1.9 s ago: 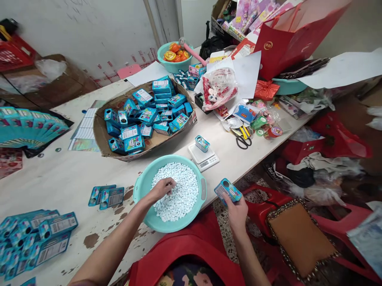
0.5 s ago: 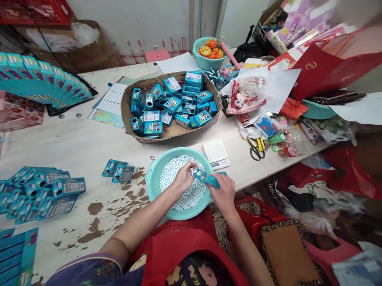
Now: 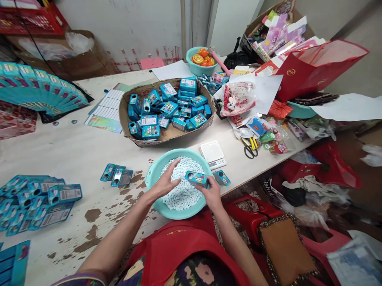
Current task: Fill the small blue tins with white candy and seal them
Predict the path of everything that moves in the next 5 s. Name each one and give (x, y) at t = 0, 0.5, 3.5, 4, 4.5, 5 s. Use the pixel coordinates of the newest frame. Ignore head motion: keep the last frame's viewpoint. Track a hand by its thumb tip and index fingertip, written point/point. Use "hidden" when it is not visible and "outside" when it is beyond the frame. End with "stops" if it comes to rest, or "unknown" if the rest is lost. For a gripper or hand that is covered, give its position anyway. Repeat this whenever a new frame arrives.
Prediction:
small blue tin: (196, 178) (118, 195) (108, 198) stops
small blue tin: (222, 178) (222, 178) (191, 181) (188, 181) (189, 182) (200, 179)
left hand: (182, 179)/(183, 161) (118, 198)/(111, 198) (189, 161)/(188, 163) (181, 159)/(182, 162) (175, 158)/(180, 160) (196, 187)/(194, 183)
right hand: (194, 185)/(200, 177) (219, 176)/(230, 167) (183, 184)/(189, 176) (181, 184)/(186, 176) (183, 185)/(189, 177) (196, 180)/(201, 173)

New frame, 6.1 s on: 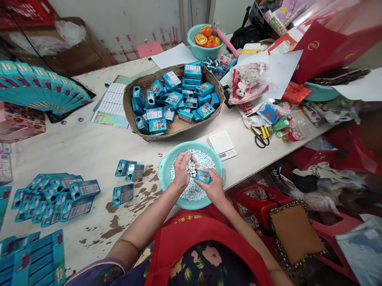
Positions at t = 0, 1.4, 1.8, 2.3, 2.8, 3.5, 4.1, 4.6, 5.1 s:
small blue tin: (202, 176) (200, 173) (209, 169) (224, 135) stops
small blue tin: (185, 116) (185, 116) (185, 116) (185, 116) (181, 116) (221, 182) (206, 179) (200, 179) (199, 176)
left hand: (191, 154)/(192, 156) (191, 151)/(191, 154) (181, 147)/(183, 149) (189, 125)/(192, 120) (181, 120)/(179, 117) (212, 173)/(209, 167) (193, 167)/(192, 169) (192, 158)/(192, 160) (198, 158)/(197, 160)
right hand: (197, 178)/(200, 171) (194, 176)/(198, 167) (204, 172)/(208, 163) (221, 136)/(225, 132) (240, 160)/(241, 158) (219, 184)/(224, 180) (203, 182)/(207, 175) (197, 182)/(200, 174) (196, 180)/(199, 172)

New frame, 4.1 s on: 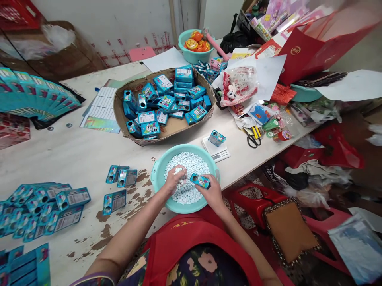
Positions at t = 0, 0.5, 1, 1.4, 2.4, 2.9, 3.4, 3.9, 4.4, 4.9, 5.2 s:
left hand: (186, 170)/(186, 172) (185, 161)/(185, 163) (190, 161)/(190, 163) (188, 158)/(188, 160) (201, 188)/(197, 183) (190, 168)/(189, 169) (190, 157)/(189, 159) (193, 158)/(191, 159) (192, 158)/(194, 168) (187, 156)/(191, 165) (182, 154)/(185, 159)
right hand: (197, 185)/(200, 177) (191, 185)/(194, 177) (190, 183)/(193, 175) (191, 180)/(193, 172) (201, 181)/(205, 172) (196, 181)/(199, 174) (193, 182)/(196, 174) (194, 181)/(197, 173) (194, 181)/(198, 173) (195, 182)/(200, 172) (200, 180)/(205, 171)

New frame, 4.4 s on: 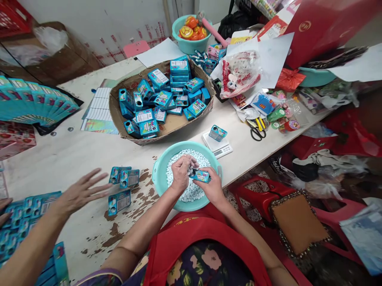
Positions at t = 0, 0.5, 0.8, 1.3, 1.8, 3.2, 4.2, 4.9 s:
small blue tin: (218, 133) (218, 133) (218, 133) (219, 132) (161, 141) (131, 168) stops
small blue tin: (199, 176) (200, 176) (205, 173) (210, 176) (225, 138) (220, 133) stops
small blue tin: hidden hidden hidden hidden hidden (205, 163) (248, 178) (255, 178)
left hand: (190, 157)/(193, 167) (184, 156)/(190, 164) (181, 152)/(184, 157) (215, 133)/(216, 131) (155, 148)/(150, 151) (202, 160)/(196, 169) (203, 165)/(199, 168) (215, 128)/(218, 129)
right hand: (194, 180)/(198, 171) (196, 181)/(201, 170) (200, 178)/(206, 169) (207, 182)/(210, 172) (222, 139)/(228, 134) (203, 177)/(210, 157) (236, 180)/(255, 169) (243, 178)/(261, 171)

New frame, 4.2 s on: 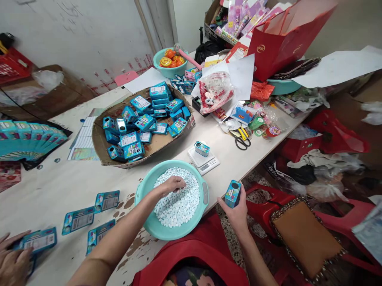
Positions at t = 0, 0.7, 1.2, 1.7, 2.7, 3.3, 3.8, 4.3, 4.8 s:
small blue tin: (202, 149) (202, 149) (202, 149) (202, 149) (127, 183) (117, 195) stops
small blue tin: (233, 193) (241, 192) (240, 192) (238, 195) (229, 193) (220, 196) (202, 201) (184, 200) (183, 200)
left hand: (187, 184)/(184, 187) (197, 143)/(201, 144) (199, 139)/(200, 139) (190, 152)/(189, 154) (126, 185)/(125, 190) (184, 185)/(182, 177) (189, 208)/(188, 206) (168, 187)/(170, 190) (171, 179)/(171, 185)
right hand: (220, 197)/(240, 182) (228, 194)/(248, 183) (227, 193)/(246, 182) (225, 198)/(245, 185) (217, 196)/(235, 181) (219, 198)/(218, 185) (199, 202)/(201, 195) (180, 205)/(183, 195) (180, 203)/(182, 194)

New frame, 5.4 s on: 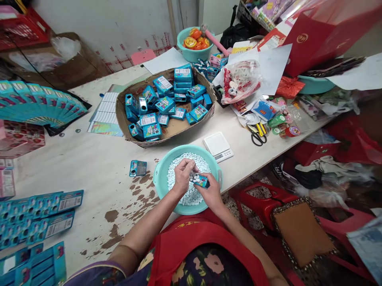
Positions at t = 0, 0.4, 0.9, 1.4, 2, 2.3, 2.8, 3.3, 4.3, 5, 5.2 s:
small blue tin: (199, 180) (200, 182) (203, 182) (200, 177) (197, 180) (197, 179) (197, 178) (199, 177) (200, 176) (221, 136) (221, 136)
left hand: (193, 162)/(194, 167) (196, 164)/(196, 170) (189, 184)/(182, 178) (190, 175)/(188, 176) (188, 158)/(186, 157) (190, 159)/(189, 161) (191, 160)/(191, 163) (192, 161)/(192, 166) (198, 171)/(200, 169) (199, 116)/(194, 109) (201, 117)/(196, 108)
right hand: (196, 184)/(198, 176) (195, 184)/(196, 176) (201, 185)/(204, 177) (198, 180)/(201, 173) (194, 180)/(196, 173) (195, 181)/(197, 173) (196, 182)/(197, 173) (196, 181)/(199, 172) (198, 179)/(199, 171) (219, 138)/(224, 134) (220, 138)/(226, 133)

